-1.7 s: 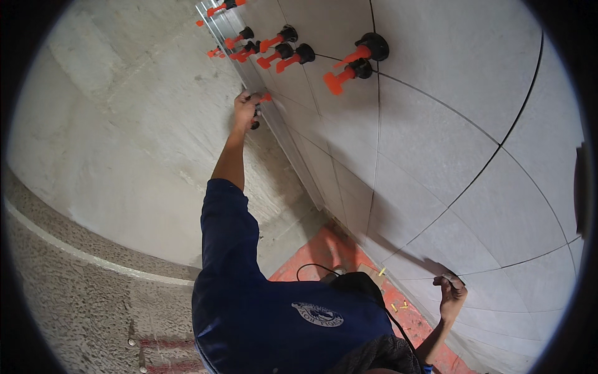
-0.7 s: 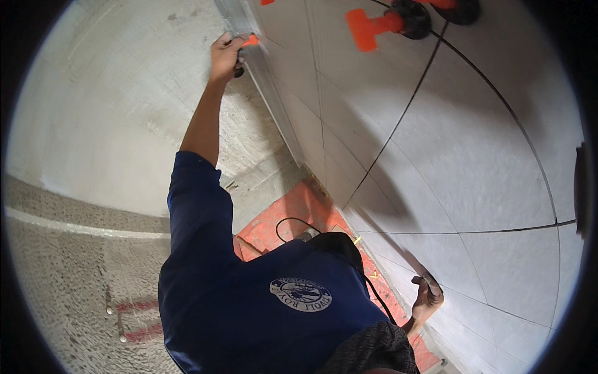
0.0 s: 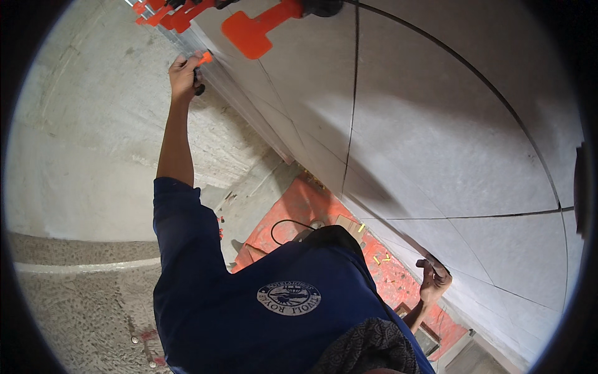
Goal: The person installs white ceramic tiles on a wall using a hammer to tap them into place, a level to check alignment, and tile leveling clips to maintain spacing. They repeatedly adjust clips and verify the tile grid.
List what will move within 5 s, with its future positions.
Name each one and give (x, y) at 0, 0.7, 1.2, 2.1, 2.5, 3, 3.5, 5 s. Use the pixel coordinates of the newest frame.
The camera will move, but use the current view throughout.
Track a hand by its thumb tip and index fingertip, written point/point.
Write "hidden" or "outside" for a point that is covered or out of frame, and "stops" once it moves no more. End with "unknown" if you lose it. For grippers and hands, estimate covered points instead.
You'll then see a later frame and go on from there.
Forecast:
aluminum straightedge level: (217, 75) (229, 90) (232, 95) (233, 95) (233, 94) (235, 95) (215, 125) (303, 243)
handful of orange and black tile leveling clips: (200, 68) (216, 81) (222, 88) (221, 89) (221, 88) (228, 81) (234, 141) (303, 262)
left hand: (200, 52)/(194, 60) (215, 67)/(214, 72) (220, 76)/(220, 80) (220, 76)/(219, 79) (222, 74)/(219, 77) (226, 71)/(226, 76) (229, 135)/(229, 139) (290, 253)/(289, 247)
right hand: (428, 264)/(426, 258) (430, 262)/(429, 255) (431, 265)/(431, 259) (428, 262)/(428, 255) (427, 261)/(427, 255) (432, 259)/(432, 250) (389, 240)/(389, 230) (300, 246)/(291, 247)

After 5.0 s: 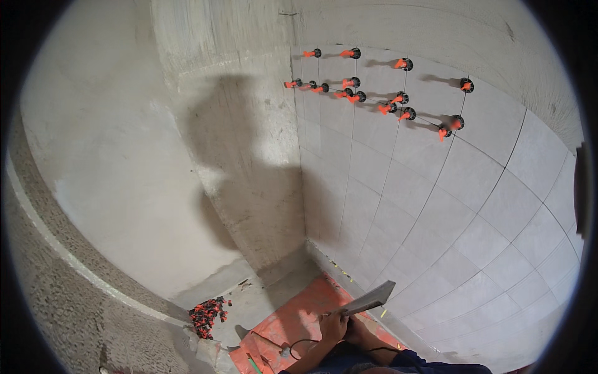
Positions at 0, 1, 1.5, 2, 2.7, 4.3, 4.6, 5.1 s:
aluminum straightedge level: (360, 304) (344, 287) (346, 279) (323, 211) (325, 184) (325, 176) stops
handful of orange and black tile leveling clips: (349, 329) (347, 317) (365, 301) (504, 288) (509, 297) stops
left hand: (347, 314)/(344, 310) (338, 305)/(338, 301) (338, 312)/(336, 306) (334, 235)/(326, 230) (335, 195)/(327, 192) (336, 189)/(323, 187) stops
right hand: (348, 314)/(338, 317) (340, 311)/(339, 313) (362, 300)/(359, 301) (507, 292)/(498, 286) (512, 304)/(498, 302) (515, 302)/(498, 302) (511, 301)/(501, 298) (517, 303)/(498, 301)

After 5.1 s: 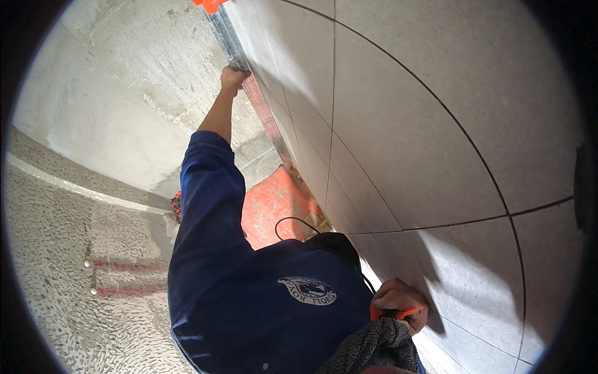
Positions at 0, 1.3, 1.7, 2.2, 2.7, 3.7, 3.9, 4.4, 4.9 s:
aluminum straightedge level: (240, 62) (239, 64) (241, 65) (241, 63) (245, 73) (240, 96) (244, 105) (263, 131) (279, 132)
left hand: (250, 72)/(243, 72) (248, 71)/(244, 69) (248, 72)/(245, 68) (248, 73)/(245, 69) (253, 82)/(249, 81) (247, 103)/(243, 103) (252, 114)/(248, 114) (275, 148)/(269, 150) (290, 149)/(284, 150)
right hand: (393, 332)/(376, 299) (391, 332)/(375, 298) (388, 329)/(376, 295) (386, 326)/(380, 295) (388, 331)/(388, 299) stops

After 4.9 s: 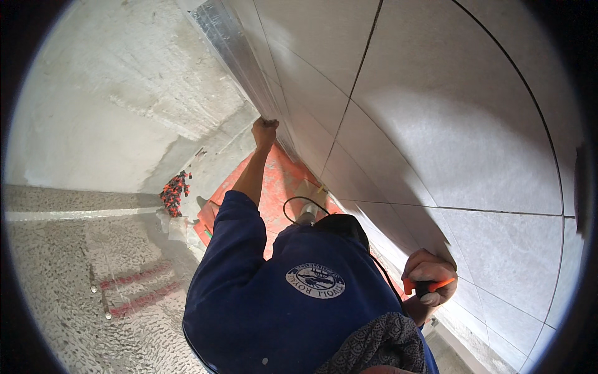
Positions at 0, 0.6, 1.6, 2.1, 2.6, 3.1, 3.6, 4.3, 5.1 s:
aluminum straightedge level: (264, 105) (269, 110) (269, 106) (269, 106) (261, 108) (233, 92) (227, 72) (226, 65) (229, 57)
handful of orange and black tile leveling clips: (425, 287) (420, 291) (424, 291) (425, 293) (425, 293) (426, 294) (433, 291) (437, 295) (448, 277)
left hand: (279, 121)/(272, 123) (282, 127)/(275, 122) (283, 124)/(276, 125) (283, 125)/(276, 123) (274, 127)/(268, 125) (244, 106)/(237, 105) (240, 85)/(234, 83) (239, 75)/(233, 77) (241, 75)/(235, 74)
right hand: (422, 307)/(416, 275) (415, 311)/(410, 279) (415, 310)/(413, 278) (417, 314)/(412, 282) (421, 316)/(412, 287) (420, 308)/(422, 278) (429, 296)/(428, 268) (439, 279)/(435, 253) (457, 243)/(447, 224)

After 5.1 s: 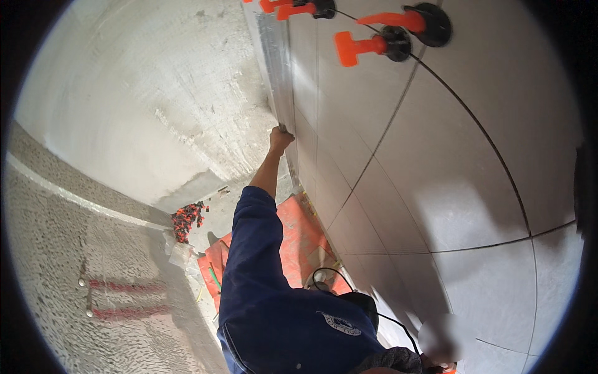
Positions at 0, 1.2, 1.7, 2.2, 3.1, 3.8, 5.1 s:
aluminum straightedge level: (286, 114) (301, 106) (258, 159) (230, 288) (195, 294) (175, 247) (176, 180)
handful of orange and black tile leveling clips: (445, 367) (448, 359) (444, 358) (395, 337) (317, 277) (279, 141) (256, 189)
left hand: (293, 137)/(287, 133) (295, 133)/(293, 129) (267, 175)/(261, 174) (251, 290)/(245, 287) (211, 291)/(209, 289) (187, 244)/(186, 244) (185, 193)/(184, 192)
right hand: (459, 343)/(453, 327) (468, 345)/(460, 328) (456, 373)/(448, 355) (413, 323)/(398, 325) (317, 267)/(316, 257) (270, 135)/(276, 137) (256, 180)/(255, 183)

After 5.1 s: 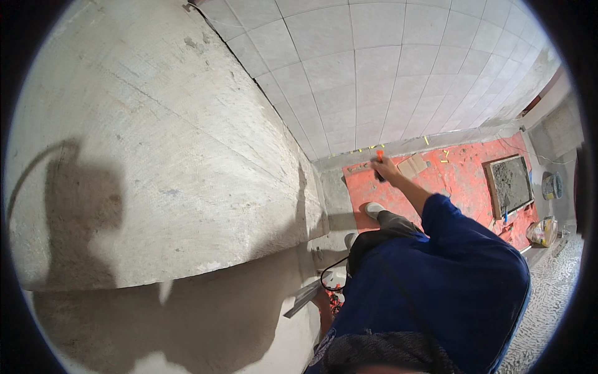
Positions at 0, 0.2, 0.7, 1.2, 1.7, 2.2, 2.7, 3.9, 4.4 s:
aluminum straightedge level: (306, 295) (301, 280) (305, 274) (308, 271) (312, 264) (319, 264) (314, 266) (310, 254) (305, 254)
handful of orange and black tile leveling clips: (379, 165) (365, 148) (265, 73) (308, 65) (270, 60) (298, 51) (406, 168) hidden hidden
left hand: (327, 286)/(324, 288) (320, 278)/(317, 279) (321, 275)/(318, 275) (321, 273)/(317, 274) (323, 269)/(318, 270) (328, 271)/(322, 271) (324, 270)/(320, 271) (326, 264)/(318, 266) (324, 262)/(318, 266)
right hand: (369, 164)/(371, 167) (356, 149)/(356, 144) (251, 76)/(258, 68) (297, 67)/(301, 68) (283, 65)/(266, 62) (309, 56)/(299, 53) (410, 178)/(406, 171) unknown

